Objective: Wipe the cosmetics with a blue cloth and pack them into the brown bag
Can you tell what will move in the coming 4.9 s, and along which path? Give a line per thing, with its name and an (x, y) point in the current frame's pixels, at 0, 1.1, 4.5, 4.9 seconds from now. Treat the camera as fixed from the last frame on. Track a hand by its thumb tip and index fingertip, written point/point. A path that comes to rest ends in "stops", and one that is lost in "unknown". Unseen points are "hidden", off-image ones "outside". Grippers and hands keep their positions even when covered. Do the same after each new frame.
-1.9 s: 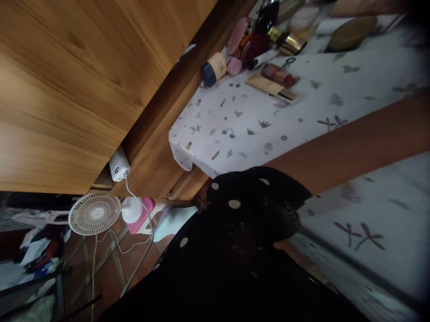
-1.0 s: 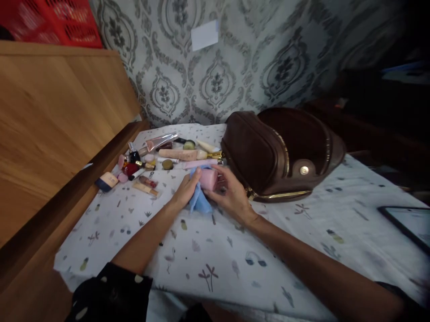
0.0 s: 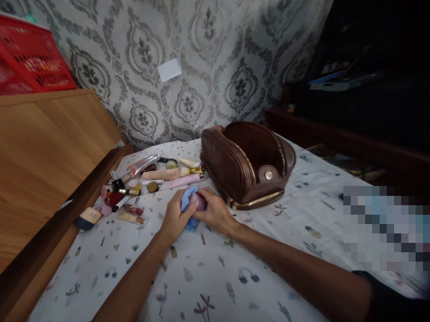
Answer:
blue cloth: (189, 201) (182, 203) (232, 170) (209, 193)
round pink cosmetic jar: (198, 202) (197, 200) (246, 153) hidden
left hand: (196, 200)/(195, 190) (190, 194)/(187, 190) (233, 176)/(245, 158) (206, 193)/(213, 175)
right hand: (192, 209)/(191, 198) (185, 213)/(190, 186) unknown

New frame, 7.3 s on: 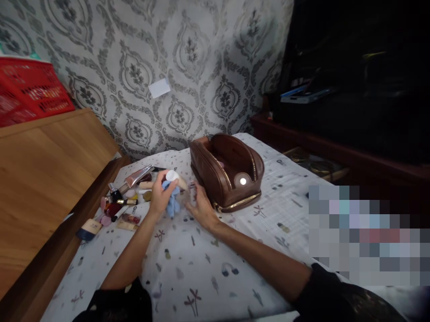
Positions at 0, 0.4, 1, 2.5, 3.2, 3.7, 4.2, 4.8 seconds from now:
blue cloth: (172, 199) (167, 216) (171, 203) (168, 214) (167, 215) (164, 218) (167, 218) (168, 216)
cream tube with white cap: (178, 181) (182, 199) (186, 204) (184, 206) (183, 208) (184, 222) (182, 219) (180, 223)
left hand: (177, 179)/(174, 173) (158, 192)/(166, 193) (169, 199)/(171, 190) (174, 207)/(177, 195) (171, 206)/(176, 198) (167, 203)/(175, 202) (167, 199)/(174, 207) (166, 198)/(174, 203)
right hand: (186, 202)/(190, 183) (180, 208)/(180, 197) (177, 208)/(182, 207) (184, 214)/(182, 204) (182, 215)/(181, 206) (176, 207)/(176, 221) (173, 225)/(176, 213) (172, 217)/(175, 225)

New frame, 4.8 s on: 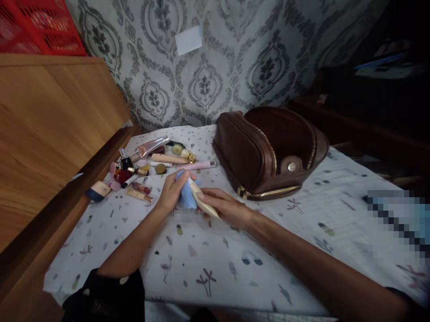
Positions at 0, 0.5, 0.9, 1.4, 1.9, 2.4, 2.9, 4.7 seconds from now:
blue cloth: (186, 191) (182, 198) (191, 188) (190, 187) (194, 192) (184, 183) (175, 187) (164, 172)
cream tube with white cap: (204, 201) (202, 207) (201, 193) (192, 211) (203, 184) (190, 197) (196, 186) (197, 189)
left hand: (188, 172)/(194, 179) (190, 175)/(191, 183) (184, 167)/(194, 171) (187, 171)/(186, 185) (202, 183)/(198, 186) (189, 174)/(186, 184) (185, 177)/(177, 184) (164, 162)/(171, 165)
right hand: (197, 193)/(195, 203) (196, 204)/(193, 208) (196, 194)/(193, 189) (192, 212)/(193, 199) (198, 196)/(199, 186) (200, 186)/(198, 183) (209, 176)/(207, 178) (204, 204)/(198, 191)

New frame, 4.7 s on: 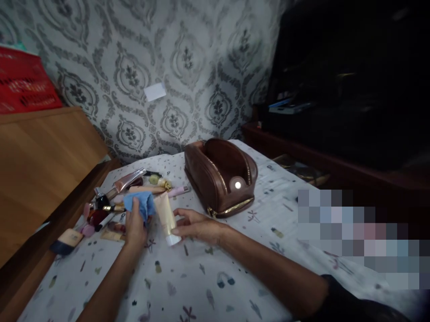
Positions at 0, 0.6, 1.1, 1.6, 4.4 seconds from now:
blue cloth: (139, 205) (154, 207) (154, 202) (177, 180) (197, 147)
cream tube with white cap: (167, 218) (174, 204) (191, 202) (217, 189) hidden
left hand: (137, 196)/(146, 197) (164, 207)/(163, 201) (162, 204)/(163, 205) (181, 176)/(181, 177) (203, 148)/(201, 156)
right hand: (171, 233)/(170, 220) (169, 219)/(177, 202) (199, 196)/(198, 198) (236, 189)/(224, 186) (213, 151)/(211, 144)

